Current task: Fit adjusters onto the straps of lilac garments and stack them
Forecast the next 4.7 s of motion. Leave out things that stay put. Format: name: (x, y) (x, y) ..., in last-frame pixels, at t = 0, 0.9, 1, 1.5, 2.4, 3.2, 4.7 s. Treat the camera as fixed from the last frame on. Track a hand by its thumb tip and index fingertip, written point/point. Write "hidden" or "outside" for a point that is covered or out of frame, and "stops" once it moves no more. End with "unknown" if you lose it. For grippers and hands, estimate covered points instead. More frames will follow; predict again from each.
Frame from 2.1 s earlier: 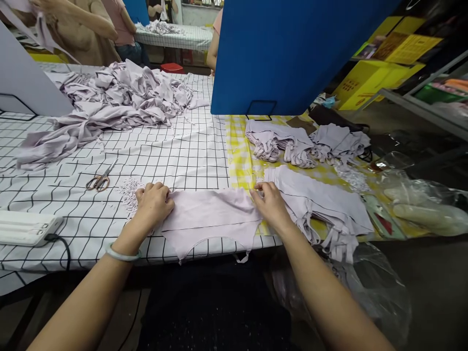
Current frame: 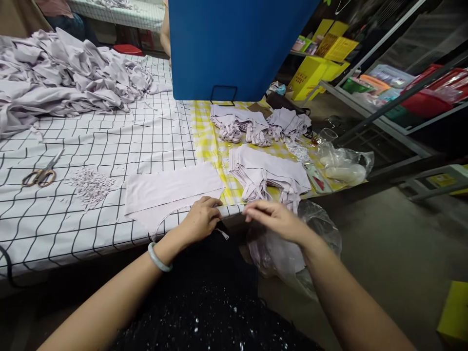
lilac strapped garment: (173, 193) (156, 181) (151, 178) (175, 198) (174, 190) (175, 190) (169, 190)

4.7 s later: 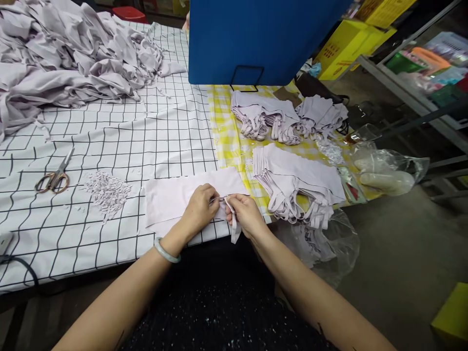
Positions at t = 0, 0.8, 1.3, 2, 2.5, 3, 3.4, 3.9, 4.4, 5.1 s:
lilac strapped garment: (192, 201) (192, 200) (194, 201) (203, 204) (194, 205) (197, 205) (203, 211) (193, 218) stops
left hand: (216, 198)/(218, 203) (218, 197)/(218, 202) (224, 194)/(230, 188) (176, 214)/(183, 206) (237, 205)/(238, 186) (237, 206)/(238, 186) (198, 198)/(206, 190) (161, 260)/(177, 252) (168, 271)/(168, 265) (186, 300)/(196, 293)
right hand: (226, 197)/(226, 202) (222, 197)/(224, 202) (247, 233)/(246, 221) (245, 249)/(246, 241) (246, 249)/(248, 248) (251, 260)/(255, 261) (231, 259)/(229, 251) (199, 287)/(200, 293) (195, 313)/(196, 320) (185, 248)/(164, 237)

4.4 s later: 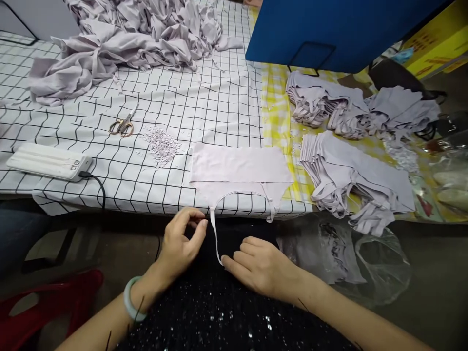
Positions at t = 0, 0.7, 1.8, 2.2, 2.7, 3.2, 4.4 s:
lilac strapped garment: (240, 172) (239, 170) (235, 170) (234, 166) (234, 171) (236, 169) (235, 163)
left hand: (207, 218)/(207, 213) (224, 243)/(232, 242) (217, 205)/(220, 210) (217, 205)/(219, 205) (219, 199)/(218, 202) (221, 190)/(224, 193) (218, 173)/(220, 177)
right hand: (229, 258)/(227, 266) (220, 208)/(205, 190) (232, 157)/(229, 158) (239, 144)/(234, 150) (215, 203)/(215, 218) (225, 196)/(226, 209) (226, 175)/(225, 180)

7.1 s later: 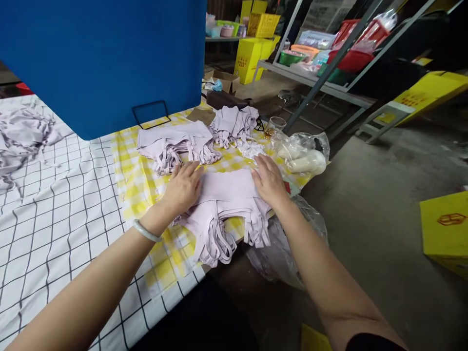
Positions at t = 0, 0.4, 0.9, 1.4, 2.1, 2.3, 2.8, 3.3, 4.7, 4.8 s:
lilac strapped garment: (227, 193) (225, 198) (220, 205) stops
lilac strapped garment: hidden hidden hidden outside (104, 281) (103, 285) (85, 323) (93, 329) (89, 350) outside
crumpled lilac garment: hidden hidden hidden hidden (67, 263) (35, 240) (15, 228) stops
left hand: (197, 183)/(200, 170) (200, 204)/(194, 183) (1, 267)/outside (17, 264)/outside (53, 261)/(42, 240) (30, 237)/(34, 220) outside/(5, 349) outside outside/(29, 346) outside
right hand: (252, 173)/(252, 161) (244, 183)/(243, 171) (15, 240)/outside outside (120, 289)/(124, 289) (124, 278)/(127, 279) (140, 278)/(150, 267) (135, 297)/(137, 287) (134, 295)/(148, 289) outside/(108, 343)

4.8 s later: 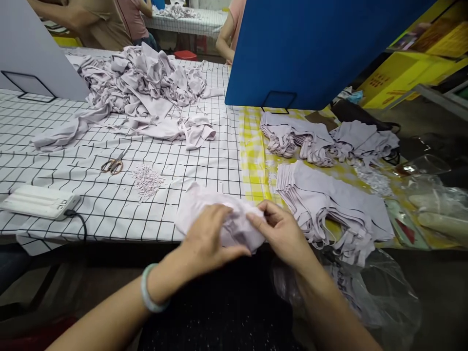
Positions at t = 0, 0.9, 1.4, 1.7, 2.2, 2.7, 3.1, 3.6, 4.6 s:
lilac strapped garment: (218, 214) (221, 216) (213, 217) (218, 210) (217, 210) (219, 206) (224, 205) stops
left hand: (234, 227)/(228, 213) (198, 212)/(195, 197) (159, 204)/(166, 198) (173, 207)/(178, 201) (162, 212)/(168, 209) (178, 180)/(178, 181) (179, 199)/(191, 187) (245, 238)/(258, 238) (271, 259)/(270, 261)
right hand: (249, 216)/(253, 220) (247, 219)/(253, 205) (259, 206)/(262, 205) (260, 205)/(261, 196) (269, 219)/(264, 218) (257, 189)/(262, 191) (258, 251)/(257, 250) (275, 281)/(265, 269) (283, 291)/(277, 311)

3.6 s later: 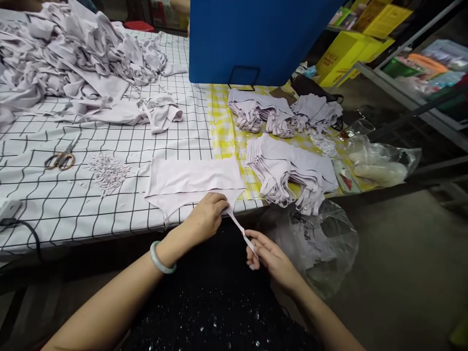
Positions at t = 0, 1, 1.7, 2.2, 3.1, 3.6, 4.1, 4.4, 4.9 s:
left hand: (221, 213)/(233, 210) (244, 224)/(244, 227) (233, 231)/(236, 239) (237, 209)/(235, 216) (226, 200)/(229, 203) (235, 216)/(229, 217) (231, 223)/(234, 228) (231, 207)/(233, 211) (210, 194)/(220, 190)
right hand: (249, 243)/(242, 236) (255, 248)/(252, 265) (238, 224)/(229, 220) (240, 197)/(235, 197) (230, 205)/(215, 201) (229, 223)/(218, 211) (232, 228)/(225, 233) (232, 214)/(230, 221) (227, 196)/(224, 205)

